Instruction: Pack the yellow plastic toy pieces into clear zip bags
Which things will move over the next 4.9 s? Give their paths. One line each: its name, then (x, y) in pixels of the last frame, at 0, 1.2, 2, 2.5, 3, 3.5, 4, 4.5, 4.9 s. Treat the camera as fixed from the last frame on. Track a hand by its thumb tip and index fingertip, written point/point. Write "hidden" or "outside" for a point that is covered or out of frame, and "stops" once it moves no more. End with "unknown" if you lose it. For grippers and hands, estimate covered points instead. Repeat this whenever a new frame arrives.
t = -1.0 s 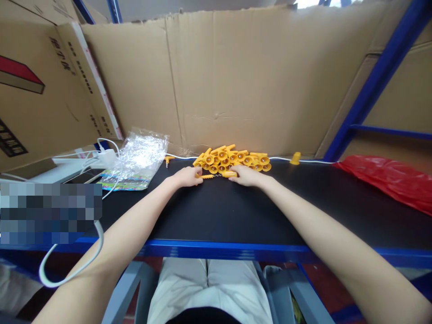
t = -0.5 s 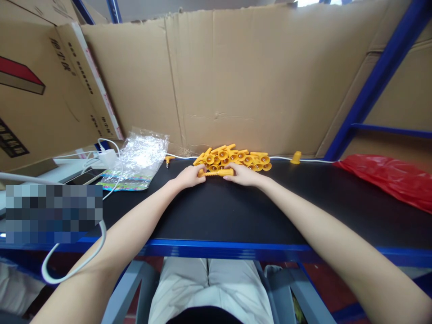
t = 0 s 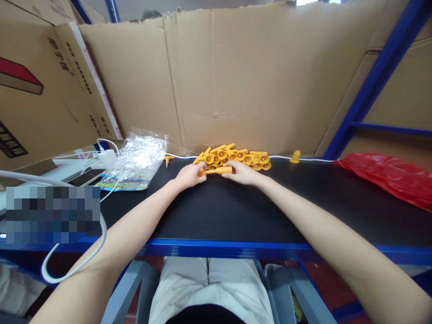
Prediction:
yellow T-handle corkscrew: (208, 172) (208, 171) (208, 171) (209, 171) (209, 172) (208, 171) (208, 172) (208, 171) (216, 139)
yellow flared corkscrew sleeve: (225, 170) (223, 170) (224, 170) (224, 170) (224, 171) (225, 171) (223, 171) (223, 171) (234, 144)
left hand: (204, 177)/(206, 171) (202, 177)/(203, 171) (204, 176)/(205, 170) (205, 176)/(205, 170) (204, 176)/(205, 169) (204, 176)/(204, 170) (207, 176)/(204, 170) (207, 176)/(205, 169) (182, 165)/(175, 158)
right hand: (223, 176)/(224, 171) (224, 171)/(226, 175) (226, 166)/(229, 176) (228, 174)/(230, 171) (228, 178)/(230, 169) (228, 177)/(229, 169) (227, 172)/(228, 170) (227, 172)/(230, 169) (236, 150)/(240, 142)

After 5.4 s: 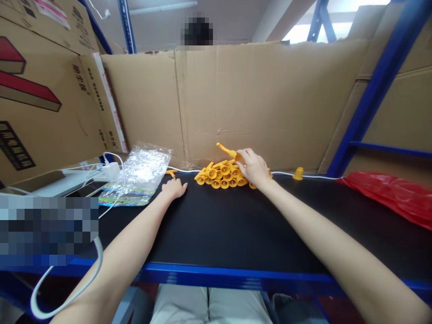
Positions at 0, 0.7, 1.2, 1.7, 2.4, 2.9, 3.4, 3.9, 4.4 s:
yellow T-handle corkscrew: (171, 173) (171, 173) (171, 173) (171, 174) (179, 184) (188, 213) (188, 198) (191, 187) (191, 189)
yellow flared corkscrew sleeve: (298, 174) (298, 174) (298, 174) (296, 176) (294, 179) (287, 184) (279, 190) (253, 190) (242, 190)
left hand: (187, 183)/(179, 183) (187, 181)/(185, 176) (186, 180)/(180, 172) (181, 178)/(177, 172) (189, 189)/(189, 188) (188, 189)/(193, 184) (200, 196)/(200, 189) (198, 189)/(200, 188) (193, 193)/(191, 184)
right hand: (239, 162)/(236, 154) (240, 166)/(237, 156) (296, 159)/(299, 153) unknown

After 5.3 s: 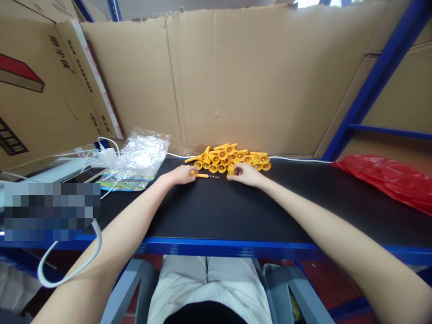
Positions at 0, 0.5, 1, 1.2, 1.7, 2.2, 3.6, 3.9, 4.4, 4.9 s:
yellow T-handle corkscrew: (200, 176) (201, 175) (201, 175) (203, 176) (207, 175) (209, 172) stops
yellow flared corkscrew sleeve: (231, 170) (230, 175) (228, 176) (225, 177) (225, 175) (227, 174) (226, 172) stops
left hand: (193, 178)/(196, 175) (193, 178)/(197, 175) (194, 178)/(197, 175) (198, 178)/(201, 176) (206, 179)/(204, 174) (208, 178)/(205, 171) stops
right hand: (230, 177)/(235, 174) (233, 180)/(229, 173) (229, 180)/(224, 174) (226, 181)/(221, 175) (227, 183)/(221, 169) (234, 178)/(226, 171) (229, 168)/(228, 175) (228, 171)/(229, 176) (227, 171)/(227, 177) (228, 171)/(231, 174)

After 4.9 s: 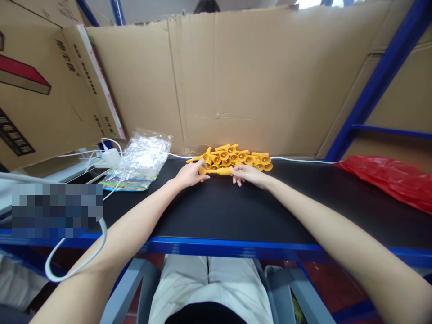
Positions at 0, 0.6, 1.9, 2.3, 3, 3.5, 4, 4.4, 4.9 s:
right hand: (229, 171)/(233, 175) (229, 174)/(232, 179) (231, 169)/(233, 178) (230, 175)/(232, 175) (232, 162)/(235, 180) (232, 162)/(231, 179) (229, 173)/(229, 173) stops

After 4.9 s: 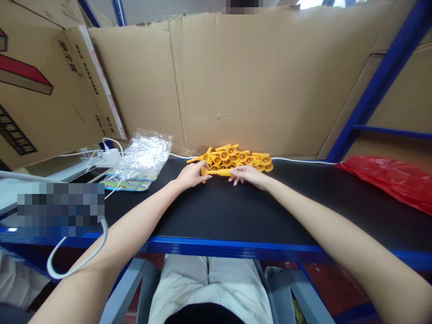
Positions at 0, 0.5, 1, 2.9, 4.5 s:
yellow T-handle corkscrew: (212, 172) (216, 166) (262, 131) hidden hidden
yellow flared corkscrew sleeve: (227, 172) (232, 163) (275, 139) hidden hidden
pile of yellow plastic corkscrews: (234, 159) (234, 159) (234, 159) (232, 160) (264, 162)
left hand: (211, 177)/(208, 169) (212, 172)/(208, 153) (207, 169)/(206, 157) unknown
right hand: (229, 171)/(229, 176) (235, 159)/(238, 161) (268, 142)/(276, 134) (252, 161)/(252, 156) (290, 151)/(287, 157)

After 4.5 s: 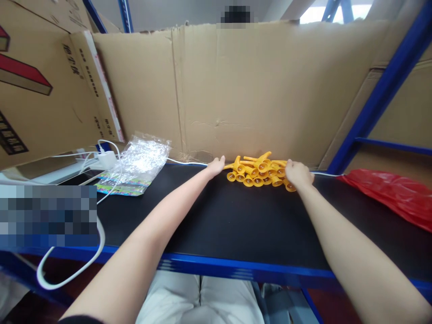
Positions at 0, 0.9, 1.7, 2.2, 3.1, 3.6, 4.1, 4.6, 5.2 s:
clear bag with colorful header: hidden (146, 166) (191, 174) (194, 176) (190, 174) stops
yellow corkscrew with fitted sleeve: hidden hidden hidden hidden hidden (233, 168) (228, 170) (227, 177) (229, 178)
right hand: (289, 161)/(286, 167) (285, 162)/(286, 168) (284, 163)/(285, 168) (270, 154)/(269, 149) (231, 180)/(230, 173) (232, 179)/(234, 174) (239, 170)/(239, 167) (249, 161)/(250, 161) (250, 161)/(251, 160)

